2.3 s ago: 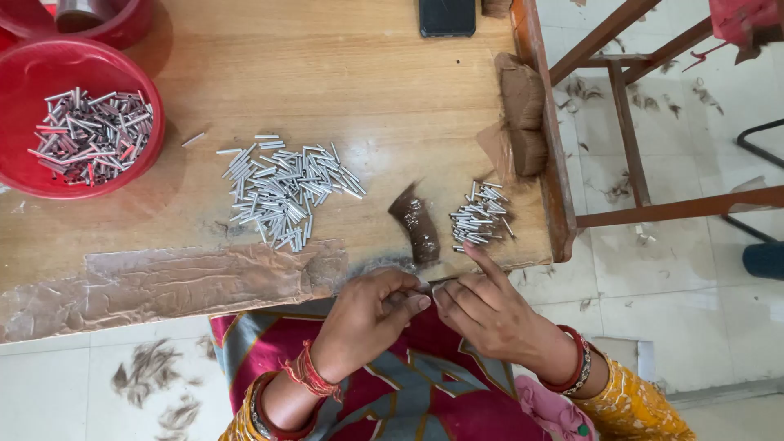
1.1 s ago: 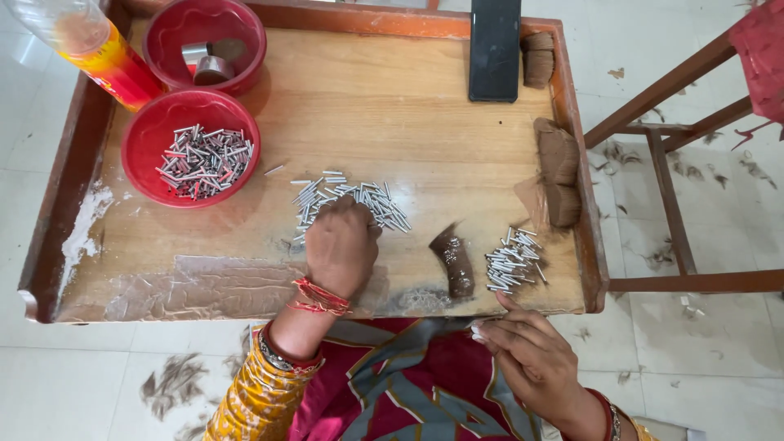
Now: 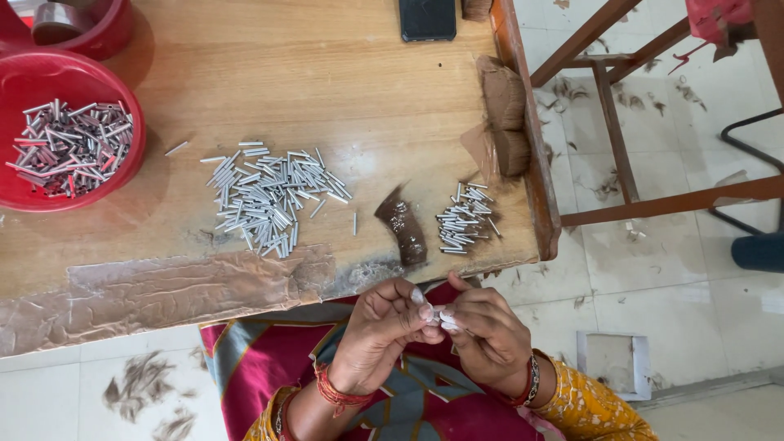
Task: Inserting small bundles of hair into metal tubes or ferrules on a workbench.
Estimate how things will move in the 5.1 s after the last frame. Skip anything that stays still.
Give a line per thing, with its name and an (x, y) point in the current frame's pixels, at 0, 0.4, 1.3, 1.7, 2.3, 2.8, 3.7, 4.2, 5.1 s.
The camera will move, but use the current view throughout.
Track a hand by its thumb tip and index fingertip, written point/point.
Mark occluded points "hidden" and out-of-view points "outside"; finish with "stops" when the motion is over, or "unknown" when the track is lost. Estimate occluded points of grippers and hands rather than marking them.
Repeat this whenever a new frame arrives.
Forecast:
small silver metal tube: (435, 316) (432, 313) (431, 304) (434, 309) (448, 261) hidden hidden hidden hidden
small tuft of brown hair: hidden hidden hidden hidden hidden hidden hidden (424, 277) (436, 288)
left hand: (421, 308)/(420, 299) (418, 303)/(417, 296) (414, 300)/(409, 290) (419, 308)/(414, 298) (417, 271)/(407, 251) (407, 252)/(410, 217) (413, 259)/(414, 197) (413, 251)/(412, 197) (414, 306)/(417, 303)
right hand: (445, 325)/(445, 314) (436, 322)/(435, 308) (434, 323)/(439, 281) (447, 323)/(439, 301) (464, 274)/(460, 259) (458, 279)/(430, 268) (435, 277)/(425, 269) (440, 286)/(430, 271) (439, 312)/(435, 298)

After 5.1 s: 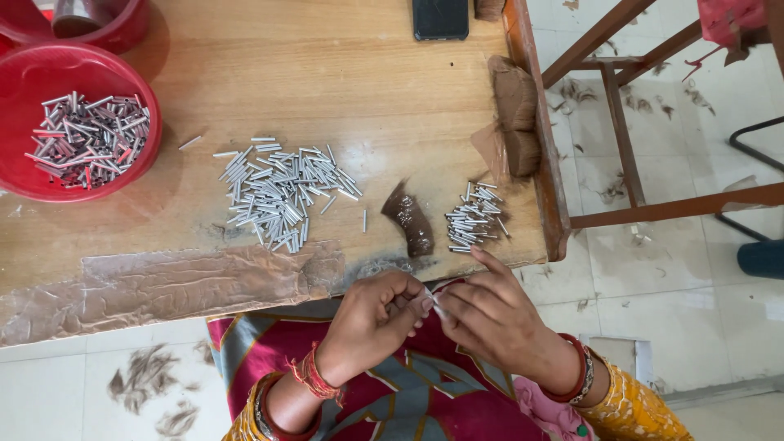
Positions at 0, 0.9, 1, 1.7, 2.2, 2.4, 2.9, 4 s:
small silver metal tube: (364, 220) (364, 220) (375, 226) (437, 315) (428, 300) (429, 295) (434, 304) hidden
small tuft of brown hair: (441, 287) (452, 283) (454, 284) (444, 309) hidden hidden hidden hidden
left hand: (419, 304)/(422, 301) (365, 225)/(358, 217) (366, 231)/(364, 222) (421, 306)/(418, 294) (414, 294)/(410, 285) (412, 291)/(408, 284) (416, 300)/(412, 290) (402, 231)/(401, 205)
right hand: (444, 311)/(440, 296) (456, 304)/(447, 291) (459, 303)/(450, 291) (446, 322)/(447, 313) (440, 307)/(437, 294) (444, 301)/(438, 287) (436, 320)/(438, 279) (475, 273)/(451, 259)

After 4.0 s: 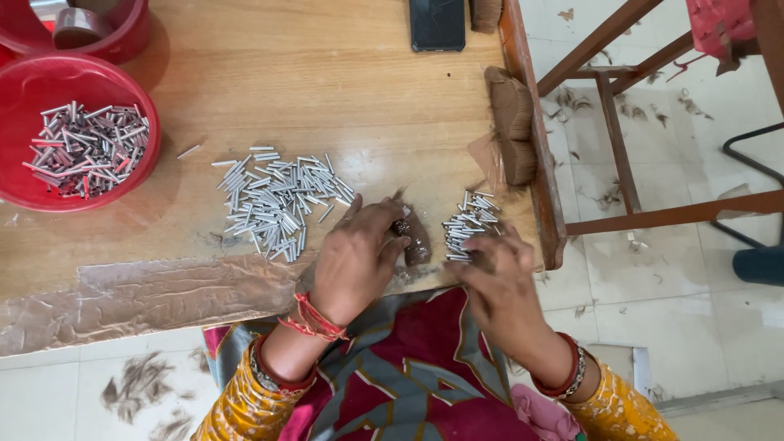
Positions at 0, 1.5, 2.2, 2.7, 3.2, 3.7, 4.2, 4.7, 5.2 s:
small silver metal tube: (326, 213) (326, 213) (326, 213) (326, 213) (326, 213) (378, 265) (431, 317) (434, 321) (431, 308)
small tuft of brown hair: hidden hidden (420, 291) (438, 295) (440, 293) (448, 292) (440, 311) hidden hidden
left hand: (399, 238)/(398, 213) (420, 271)/(420, 209) (389, 276)/(379, 251) (415, 308)/(419, 307) (424, 313)/(424, 315) (330, 219)/(322, 212) (418, 307)/(418, 294) (420, 314)/(417, 301) (416, 303)/(411, 295)
right hand: (471, 280)/(448, 266) (442, 291)/(435, 284) (444, 308)/(430, 284) (442, 324)/(438, 307) (448, 322)/(436, 305) (459, 311)/(441, 297) (454, 325)/(450, 317) (443, 326)/(446, 317) (444, 315)/(440, 298)

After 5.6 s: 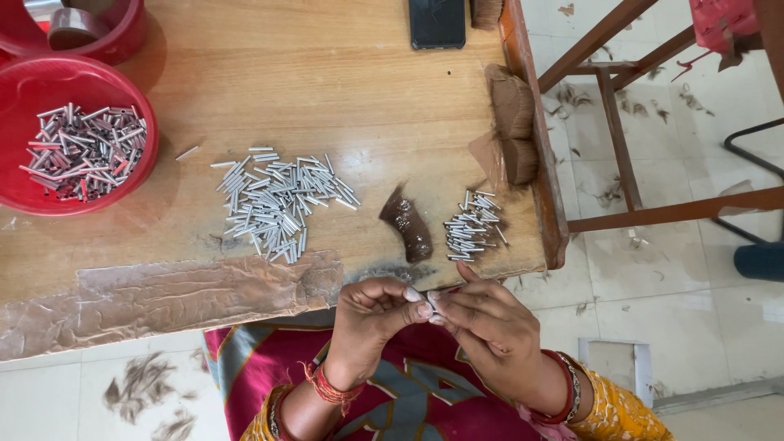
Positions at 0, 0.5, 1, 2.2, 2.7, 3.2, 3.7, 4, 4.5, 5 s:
small tuft of brown hair: hidden hidden hidden hidden hidden (418, 287) (439, 294) (437, 290) (446, 291) (446, 291)
left hand: (419, 307)/(415, 296) (424, 312)/(418, 301) (427, 312)/(417, 307) (418, 267)/(423, 210) (414, 265)/(427, 210) (382, 275)/(370, 247) (415, 309)/(419, 307) (418, 313)/(417, 312) (388, 267)/(386, 264) (363, 236)/(365, 222)
right hand: (445, 321)/(438, 299) (450, 327)/(442, 306) (451, 325)/(444, 307) (440, 286)/(433, 278) (441, 295)/(432, 285) (444, 307)/(427, 283) (439, 320)/(437, 306) (436, 327)/(430, 300) (449, 310)/(440, 299) (451, 309)/(441, 299)

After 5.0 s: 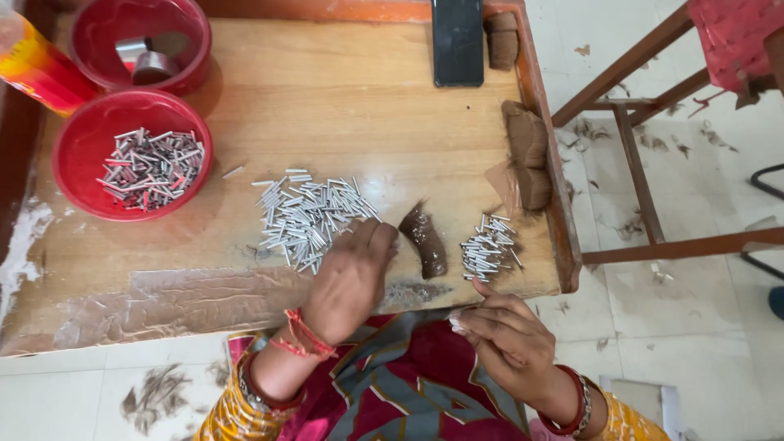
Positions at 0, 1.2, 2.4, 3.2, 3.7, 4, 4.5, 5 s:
left hand: (386, 252)/(389, 240) (430, 313)/(423, 307) (440, 332)/(434, 324) (426, 265)/(432, 241) (437, 284)/(439, 229) (432, 281)/(438, 229) (436, 278)/(437, 223) (403, 293)/(392, 265)
right hand: (467, 326)/(458, 315) (456, 327)/(452, 316) (466, 348)/(458, 328) (476, 299)/(446, 285) (455, 305)/(450, 293) (454, 300)/(445, 292) (456, 311)/(447, 302) (460, 328)/(446, 303)

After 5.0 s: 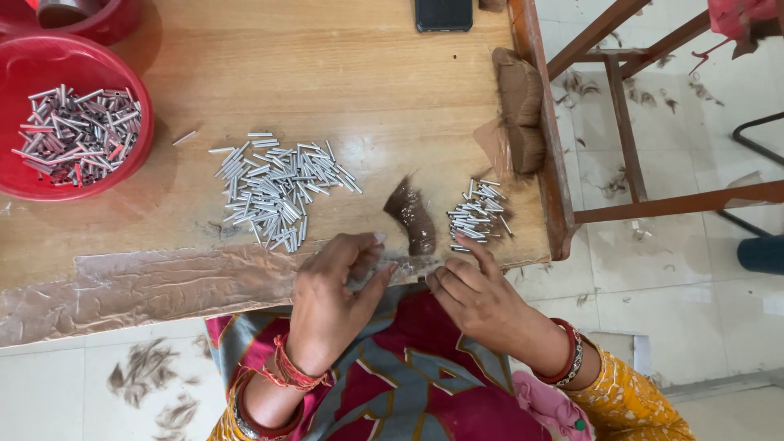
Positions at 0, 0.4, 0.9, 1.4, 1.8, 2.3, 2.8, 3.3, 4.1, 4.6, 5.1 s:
small silver metal tube: hidden hidden hidden hidden hidden (422, 287) (437, 310) (436, 312) (434, 301) (430, 307) hidden
small tuft of brown hair: (421, 281) (438, 284) (441, 287) (443, 285) (451, 281) (448, 283) (446, 304) hidden hidden hidden hidden
left hand: (387, 269)/(374, 240) (422, 303)/(419, 298) (425, 309)/(424, 311) (396, 280)/(398, 271) (308, 201)/(312, 190) (418, 299)/(424, 278) (420, 302)/(416, 290) (422, 303)/(419, 294) (416, 297)/(411, 286) (421, 304)/(417, 299) (407, 225)/(402, 194)
right hand: (448, 302)/(434, 276) (448, 314)/(442, 295) (446, 317)/(437, 300) (446, 303)/(440, 289) (455, 301)/(449, 285) (456, 304)/(455, 292) (446, 317)/(448, 308) (442, 319)/(444, 307) (439, 320)/(441, 278) (444, 322)/(439, 303) (488, 261)/(465, 245)

